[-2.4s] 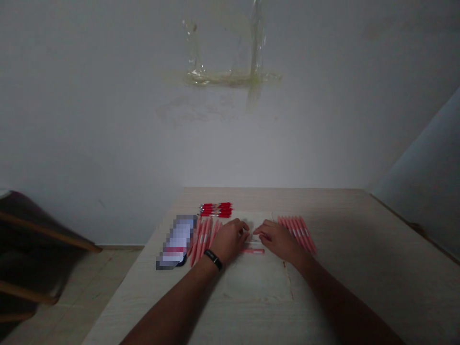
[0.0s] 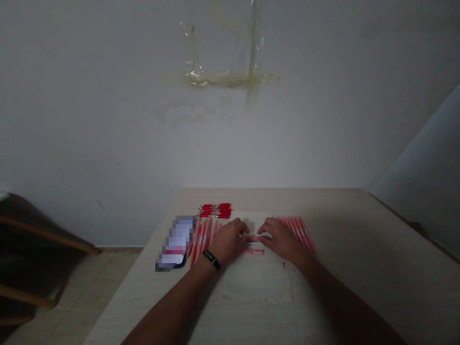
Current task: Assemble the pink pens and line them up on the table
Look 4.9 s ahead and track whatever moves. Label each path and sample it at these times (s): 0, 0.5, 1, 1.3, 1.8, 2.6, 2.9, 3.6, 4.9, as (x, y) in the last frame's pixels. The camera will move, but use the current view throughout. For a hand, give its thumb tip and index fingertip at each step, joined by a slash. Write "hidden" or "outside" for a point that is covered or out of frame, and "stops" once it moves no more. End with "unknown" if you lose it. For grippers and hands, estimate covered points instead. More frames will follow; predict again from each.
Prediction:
left hand: (247, 237)/(249, 235) (253, 256)/(253, 252) (252, 257)/(251, 251) (252, 257)/(251, 250) (252, 257)/(251, 250) (240, 244)/(243, 246) (241, 245)/(244, 247) (253, 259)/(251, 254) (249, 253)/(253, 252)
right hand: (260, 238)/(259, 236) (266, 234)/(264, 235) (259, 239)/(260, 238) (259, 237)/(260, 236) (259, 238)/(260, 236) (263, 237)/(263, 238) (261, 240)/(261, 241) (262, 239)/(262, 238) (264, 252)/(265, 251)

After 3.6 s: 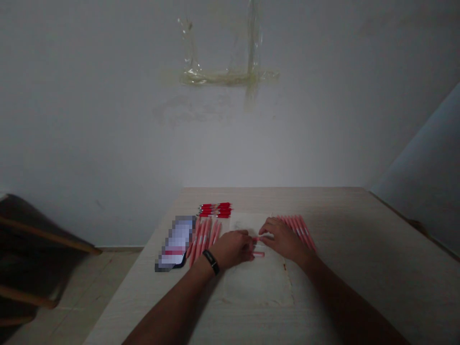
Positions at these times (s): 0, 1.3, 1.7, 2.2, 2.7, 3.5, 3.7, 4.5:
pink pen rear barrel: (257, 254) (256, 250) (257, 245) (258, 244) (256, 250) (258, 249) (258, 253) (255, 257)
left hand: (252, 259)/(250, 254) (249, 253)/(253, 252) (248, 250)/(250, 247) (248, 250)/(248, 247) (248, 253)/(251, 250) (250, 254)/(251, 251) (253, 257)/(254, 255) (248, 241)/(249, 242)
right hand: (262, 238)/(261, 237) (263, 252)/(265, 251) (271, 244)/(271, 243) (271, 244)/(271, 242) (269, 254)/(266, 250) (272, 242)/(271, 242) (271, 243)/(271, 242) (261, 242)/(261, 241)

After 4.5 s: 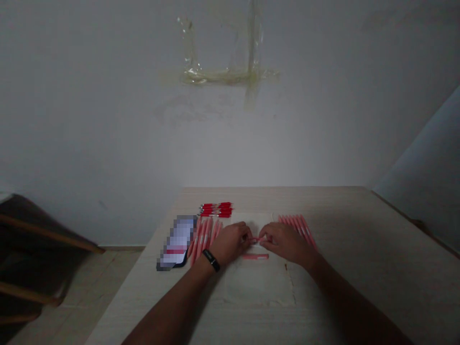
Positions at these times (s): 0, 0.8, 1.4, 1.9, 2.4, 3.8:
left hand: (249, 241)/(250, 242) (239, 240)/(239, 239) (232, 222)/(229, 225) (234, 221)/(229, 228) (234, 223)/(233, 227) (239, 239)/(241, 239)
right hand: (262, 242)/(262, 240) (268, 238)/(266, 239) (279, 225)/(279, 227) (279, 225)/(282, 230) (277, 228)/(279, 232) (274, 241)/(273, 241)

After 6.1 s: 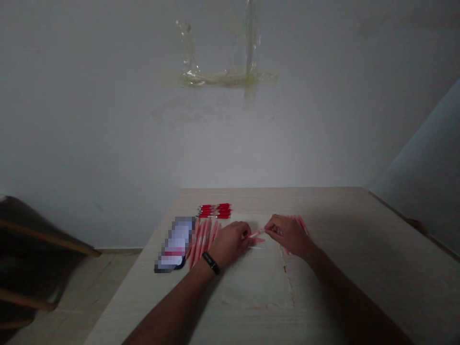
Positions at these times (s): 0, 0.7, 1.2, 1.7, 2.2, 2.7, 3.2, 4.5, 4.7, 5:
pink pen rear barrel: (252, 236) (252, 233) (244, 226) (245, 239) (253, 258) stops
thin white pen refill: (254, 247) (254, 247) (254, 247) (254, 247) (254, 247) (254, 247) (254, 247) (247, 235) (249, 236) (250, 239)
left hand: (252, 240)/(249, 238) (250, 236)/(250, 236) (247, 230)/(246, 228) (251, 243)/(253, 241) (256, 253)/(256, 250) (250, 248)/(248, 246) (243, 248)/(245, 248) (237, 240)/(238, 240) (237, 241)/(239, 241) (238, 242)/(241, 243)
right hand: (267, 231)/(268, 233) (267, 233)/(260, 227) (263, 246)/(262, 247) (264, 247)/(262, 248) (266, 243)/(265, 244) (260, 242)/(261, 243) (263, 239)/(263, 241) (262, 243)/(261, 245) (266, 235)/(264, 237) (264, 237)/(263, 238)

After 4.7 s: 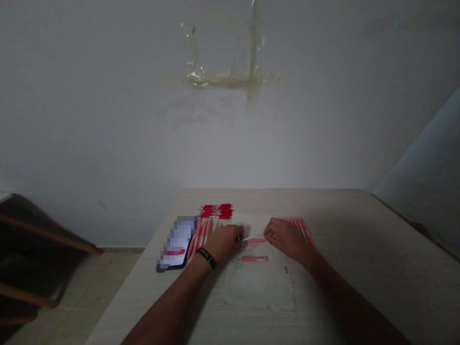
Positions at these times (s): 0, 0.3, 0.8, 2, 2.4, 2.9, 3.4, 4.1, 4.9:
pink pen front barrel: (256, 241) (256, 241) (256, 241) (267, 228) (263, 231) (258, 234) (263, 233) (271, 229) (271, 226)
pink pen rear barrel: (254, 259) (254, 259) (254, 259) (254, 259) (254, 259) (254, 259) (254, 259) (260, 257) (245, 227)
thin white pen refill: (252, 237) (253, 240) (255, 237) (251, 232) (251, 236) (249, 233) (253, 230) (262, 222) (258, 224)
left hand: (239, 242)/(241, 242) (240, 242)/(243, 244) (242, 242)/(244, 242) (239, 239)/(240, 239) (240, 239)/(243, 240) (247, 239)/(256, 229) (258, 242)/(261, 216) (257, 264)/(258, 259) (245, 230)/(246, 228)
right hand: (268, 236)/(266, 238) (266, 237)/(265, 239) (265, 239)/(263, 234) (270, 228)/(271, 228) (267, 232)/(268, 233) (260, 238)/(262, 238) (261, 235)/(261, 235) (271, 230)/(269, 229) (276, 229)/(270, 228)

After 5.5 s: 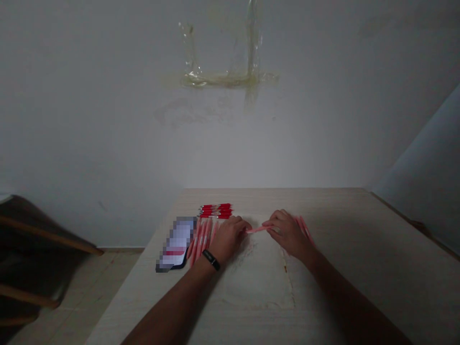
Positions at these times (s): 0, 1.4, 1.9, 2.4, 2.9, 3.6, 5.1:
pink pen front barrel: (264, 228) (263, 230) (264, 231) (263, 232) (265, 231) (254, 225) (265, 224)
pink pen rear barrel: (249, 232) (249, 231) (249, 232) (249, 233) (250, 234) (233, 220) (241, 223)
left hand: (245, 234)/(252, 232) (244, 234)/(253, 231) (243, 234)/(252, 232) (243, 236)/(252, 234) (245, 237)/(253, 235) (253, 226)/(250, 225) (253, 227)/(251, 225)
right hand: (268, 230)/(263, 228) (265, 231)/(269, 236) (264, 233)/(267, 235) (264, 230)/(267, 238) (264, 232)/(268, 235) (269, 229)/(263, 225) (265, 230)/(265, 230)

